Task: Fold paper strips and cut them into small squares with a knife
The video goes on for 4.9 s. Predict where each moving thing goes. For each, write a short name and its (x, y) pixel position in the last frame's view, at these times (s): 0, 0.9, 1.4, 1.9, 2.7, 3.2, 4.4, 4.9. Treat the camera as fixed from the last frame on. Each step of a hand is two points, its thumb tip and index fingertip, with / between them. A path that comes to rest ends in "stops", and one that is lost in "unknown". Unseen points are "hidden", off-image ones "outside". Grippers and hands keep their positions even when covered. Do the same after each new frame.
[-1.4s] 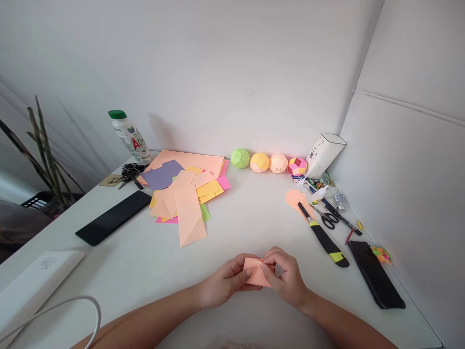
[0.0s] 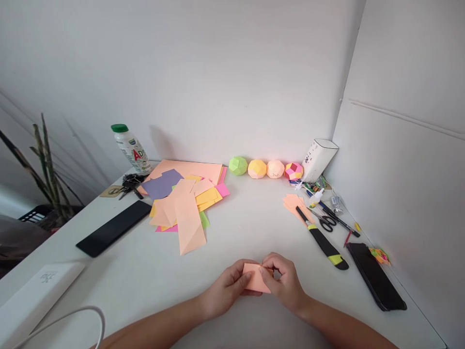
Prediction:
peach paper piece: (256, 278) (256, 277) (254, 274) (254, 274) (256, 275) (255, 276) (250, 262) (252, 264)
left hand: (253, 271)/(264, 269) (251, 270)/(263, 268) (249, 268)/(258, 266) (249, 268)/(258, 266) (256, 279)/(255, 284) (257, 290)/(248, 304) (255, 275)/(242, 289) (255, 283)/(251, 288)
right hand: (262, 268)/(270, 278) (261, 268)/(266, 273) (263, 265)/(267, 275) (263, 265)/(269, 277) (266, 263)/(272, 282) (265, 263)/(274, 283) (267, 270)/(266, 248) (254, 278)/(253, 261)

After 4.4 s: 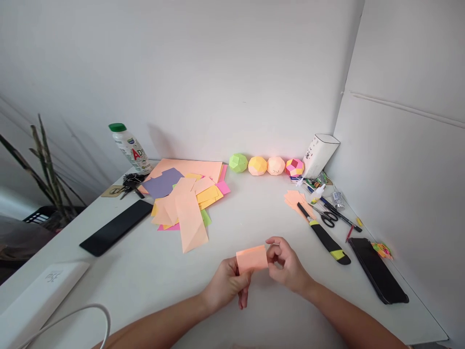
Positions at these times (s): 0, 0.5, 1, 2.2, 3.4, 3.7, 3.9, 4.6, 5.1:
left hand: (258, 271)/(245, 285) (258, 279)/(254, 284) (256, 275)/(251, 280) (258, 278)/(255, 285) (256, 271)/(249, 283) (256, 272)/(249, 283) (257, 271)/(252, 279) (258, 272)/(255, 280) (259, 269)/(256, 278)
right hand: (269, 266)/(268, 244) (257, 274)/(256, 258) (263, 269)/(264, 251) (261, 275)/(260, 255) (262, 260)/(263, 244) (261, 261)/(261, 247) (261, 262)/(261, 248) (264, 258)/(259, 253) (265, 253)/(260, 256)

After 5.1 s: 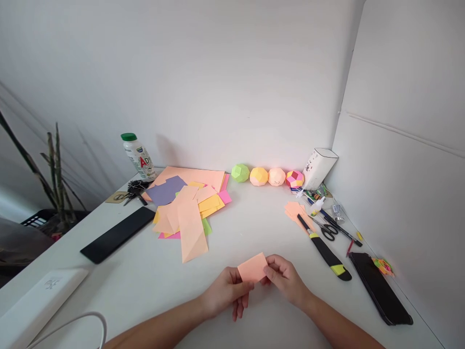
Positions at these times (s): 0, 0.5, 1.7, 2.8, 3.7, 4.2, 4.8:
peach paper piece: (253, 269) (248, 271) (239, 259) stops
black and yellow utility knife: (324, 251) (324, 251) (282, 273) (283, 273) (282, 275) (280, 276) (278, 285)
left hand: (259, 282)/(256, 292) (242, 267)/(241, 266) (235, 270)/(246, 248) (235, 266)/(246, 248) (236, 258)/(235, 266) (236, 257)/(236, 264) (249, 295)/(250, 253)
right hand: (265, 266)/(260, 269) (271, 256)/(266, 253) (298, 281)/(273, 273) (298, 280)/(272, 272) (295, 282)/(271, 273) (291, 284)/(268, 272) (292, 295)/(270, 279)

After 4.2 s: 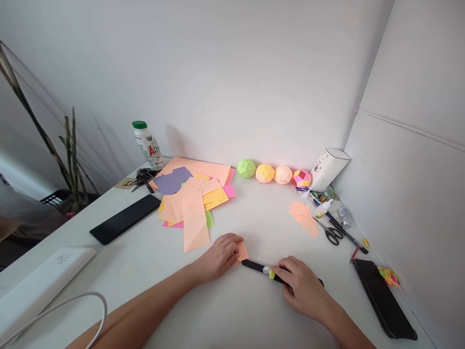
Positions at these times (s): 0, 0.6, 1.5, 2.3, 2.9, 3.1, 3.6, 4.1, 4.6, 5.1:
black and yellow utility knife: (280, 276) (278, 285) (277, 285) (275, 279) (274, 277) (273, 275) (270, 270) (269, 265) stops
left hand: (236, 253)/(237, 259) (247, 291)/(250, 250) (249, 299)/(251, 252) (248, 303)/(253, 251) (249, 305)/(251, 250) (247, 311)/(250, 251) stops
right hand: (291, 285)/(268, 270) (291, 296)/(269, 278) (291, 300)/(269, 278) (283, 288)/(264, 269) (281, 286)/(264, 268) (281, 286)/(264, 267) (277, 279)/(262, 260) (273, 274)/(260, 256) stops

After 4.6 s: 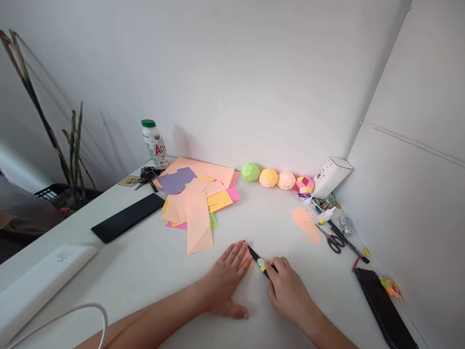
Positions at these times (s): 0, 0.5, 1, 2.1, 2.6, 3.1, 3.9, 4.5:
black and yellow utility knife: (272, 273) (270, 271) (275, 274) (288, 266) (288, 266) (289, 271) (287, 276) (287, 276)
peach paper cutout: hidden hidden hidden (251, 282) (301, 218) hidden hidden hidden
left hand: (250, 321)/(253, 257) (249, 318)/(253, 255) (250, 279)/(249, 243) (250, 282)/(253, 276) (243, 264)/(246, 264) (237, 273)/(249, 249) (241, 265)/(238, 263) (240, 268)/(238, 267)
right hand: (275, 280)/(263, 260) (273, 277)/(260, 259) (280, 279)/(263, 261) (268, 280)/(255, 273) (298, 246)/(295, 237) (298, 278)/(280, 266) (299, 283)/(276, 273) (297, 283)/(276, 271)

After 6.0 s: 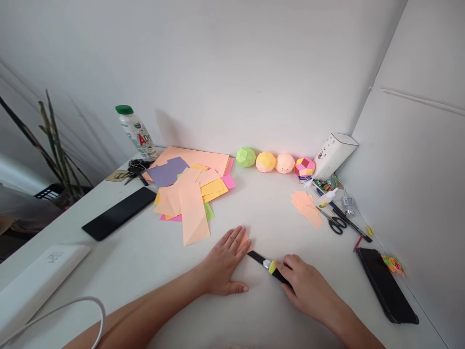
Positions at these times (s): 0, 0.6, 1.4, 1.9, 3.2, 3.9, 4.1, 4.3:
peach paper piece: hidden hidden (242, 244) (243, 244) (244, 246) (254, 276) (255, 271) (259, 261)
black and yellow utility knife: (280, 274) (282, 268) (274, 257) (270, 254) (281, 253) (290, 250) stops
right hand: (288, 282)/(272, 265) (287, 274)/(273, 258) (281, 264)/(270, 249) (275, 260)/(266, 245) (287, 259)/(272, 243) (261, 273)/(259, 272) (264, 261)/(272, 275) (274, 250)/(279, 264)

